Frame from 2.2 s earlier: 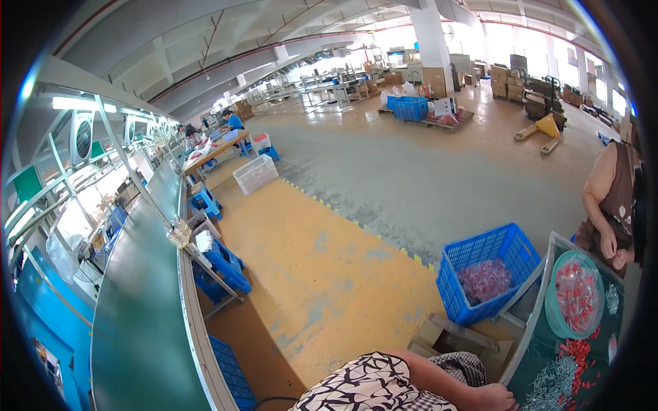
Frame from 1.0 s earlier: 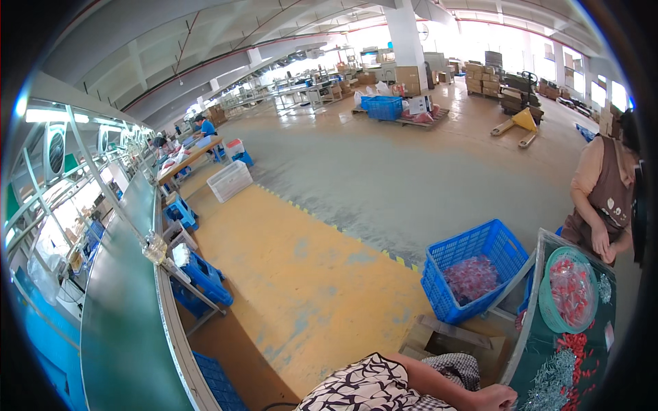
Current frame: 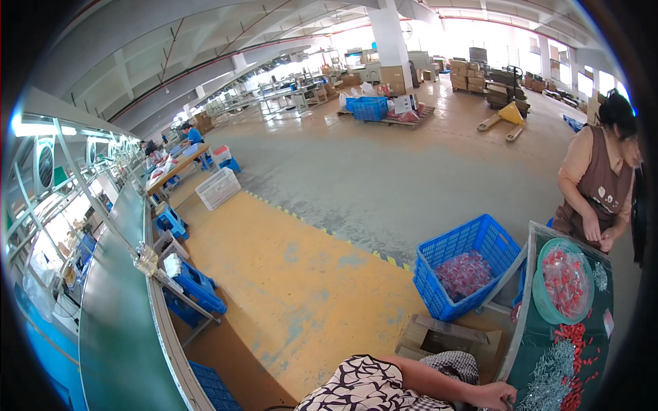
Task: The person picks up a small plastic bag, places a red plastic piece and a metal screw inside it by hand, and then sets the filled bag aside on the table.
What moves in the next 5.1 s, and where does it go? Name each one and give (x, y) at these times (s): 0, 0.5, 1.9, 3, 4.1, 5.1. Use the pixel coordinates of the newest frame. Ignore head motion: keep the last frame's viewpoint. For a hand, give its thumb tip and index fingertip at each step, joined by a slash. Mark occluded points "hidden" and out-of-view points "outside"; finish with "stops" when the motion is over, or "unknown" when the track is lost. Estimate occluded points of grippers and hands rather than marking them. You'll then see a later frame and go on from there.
left hand: (509, 408)/(511, 404) (508, 409)/(505, 408) outside outside outside outside
right hand: outside/(496, 408) (508, 394)/(502, 392) outside outside outside outside

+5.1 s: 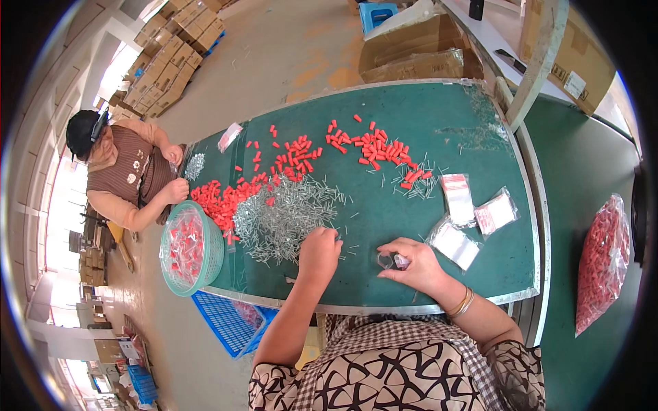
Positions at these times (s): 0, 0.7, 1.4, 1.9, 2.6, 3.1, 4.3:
small clear zip bag: (385, 260) (382, 263) (383, 260) (389, 254) (399, 247) stops
folded bundle of small clear bags: (401, 262) (398, 266) (399, 262) (405, 259) (415, 253) (411, 253) (408, 249)
pinch of metal screws: hidden (334, 215) (358, 251) (389, 256) hidden hidden hidden
left hand: (338, 243)/(333, 238) (336, 229)/(332, 228) (367, 253)/(367, 251) (357, 227)/(356, 223) (377, 177)/(377, 169) (353, 197)/(355, 186) (394, 253)/(394, 246)
right hand: (383, 277)/(383, 251) (381, 280)/(381, 255) (380, 278)/(380, 252) (383, 270)/(386, 242) (391, 266)/(397, 235) (388, 261)/(393, 233) (392, 253)/(399, 226)

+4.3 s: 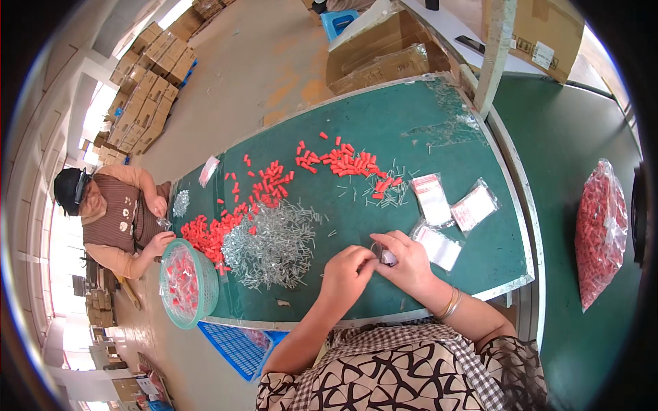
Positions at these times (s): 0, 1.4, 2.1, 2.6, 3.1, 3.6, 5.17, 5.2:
small clear zip bag: hidden hidden hidden hidden (384, 256) (355, 247) (373, 259) (373, 260)
folded bundle of small clear bags: (389, 258) (397, 248) (393, 245) (386, 254) (391, 251) (401, 248) (396, 259) (395, 259)
left hand: (376, 264)/(374, 257) (354, 259)/(352, 254) (204, 288)/(206, 284) (375, 262)/(372, 255) (374, 258)/(371, 257) (344, 255)/(345, 256) (367, 262)/(368, 258) (367, 262)/(369, 258)
right hand: (373, 264)/(376, 237) (381, 252)/(382, 253) (386, 248)/(376, 244) (381, 248)/(364, 246) (386, 240)/(372, 244) (388, 245)/(389, 252) (373, 260)/(384, 267) (374, 260)/(385, 266)

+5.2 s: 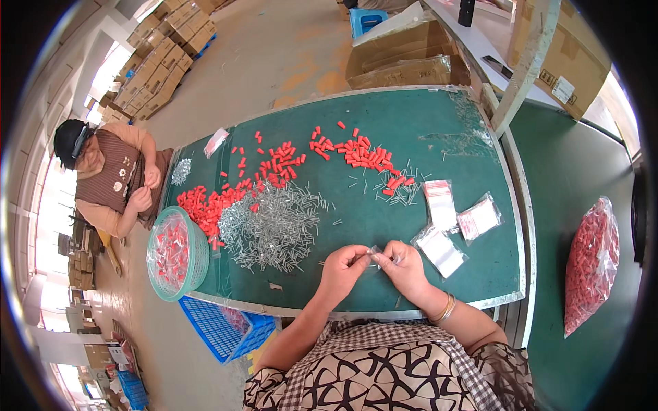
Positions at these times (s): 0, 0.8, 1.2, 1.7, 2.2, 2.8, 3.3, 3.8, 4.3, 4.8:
small clear zip bag: (373, 255) (365, 247) (375, 245) (369, 270) stops
folded bundle of small clear bags: (396, 257) (397, 262) (394, 265) (388, 276) (390, 271) stops
pinch of metal screws: hidden hidden hidden hidden (333, 254) (334, 238) (334, 226) hidden hidden hidden
left hand: (367, 257)/(369, 253) (365, 253)/(360, 247) (364, 255)/(361, 258) (359, 268)/(356, 269) (333, 259)/(331, 253) (333, 259)/(332, 254) (330, 237)/(328, 234) (332, 225)/(331, 222) (331, 215)/(327, 212) (329, 212)/(325, 208)
right hand: (375, 255)/(384, 263) (377, 259)/(379, 256) (380, 258)/(385, 256) (370, 285)/(364, 253) stops

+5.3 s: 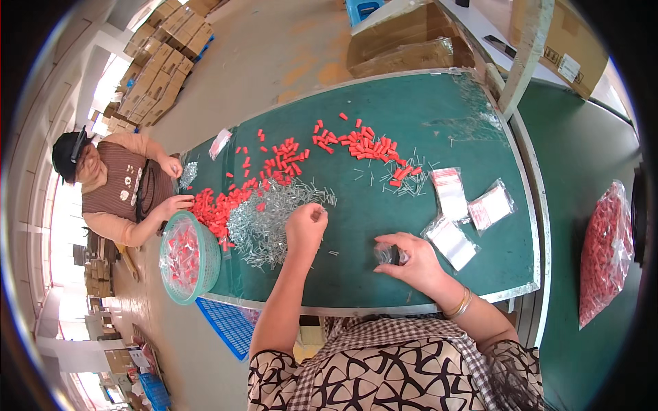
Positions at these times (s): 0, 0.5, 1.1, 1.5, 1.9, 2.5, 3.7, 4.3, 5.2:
small clear zip bag: (386, 254) (386, 255) (389, 252) (389, 249) (387, 252) (374, 260) (383, 253) (385, 252) (390, 242)
pinch of metal screws: (316, 215) (340, 228) (378, 248) (389, 252) (383, 258) (373, 266) (383, 256) hidden hidden
left hand: (324, 214)/(320, 214) (334, 202)/(331, 202) (375, 252)/(375, 244) (367, 248)/(374, 240) (375, 263)/(383, 254) (359, 272)/(371, 259) (360, 237)/(363, 229) (371, 164)/(373, 157) (372, 224)/(372, 218)
right hand: (378, 270)/(379, 240) (381, 271)/(381, 243) (379, 268)/(381, 237) (383, 269)/(385, 236) (380, 269)/(381, 238) (386, 253)/(378, 241) (378, 273)/(378, 244) (380, 272)/(381, 242) (382, 261)/(387, 231)

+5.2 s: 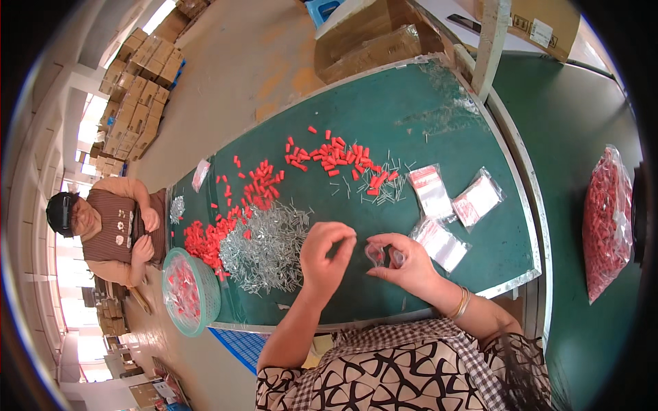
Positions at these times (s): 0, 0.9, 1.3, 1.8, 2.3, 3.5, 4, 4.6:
left hand: (354, 240)/(352, 234) (363, 254)/(369, 246) (377, 263)/(373, 254) (363, 262)/(362, 256) (357, 265)/(355, 261) (357, 263)/(358, 255) (380, 254)/(383, 253) (383, 263)/(377, 266)
right hand: (370, 274)/(371, 243) (372, 266)/(374, 234) (372, 265)/(373, 234) (376, 261)/(373, 256) (378, 261)/(378, 259) (388, 245)/(377, 227) (383, 250)/(371, 232) (380, 250)/(368, 236)

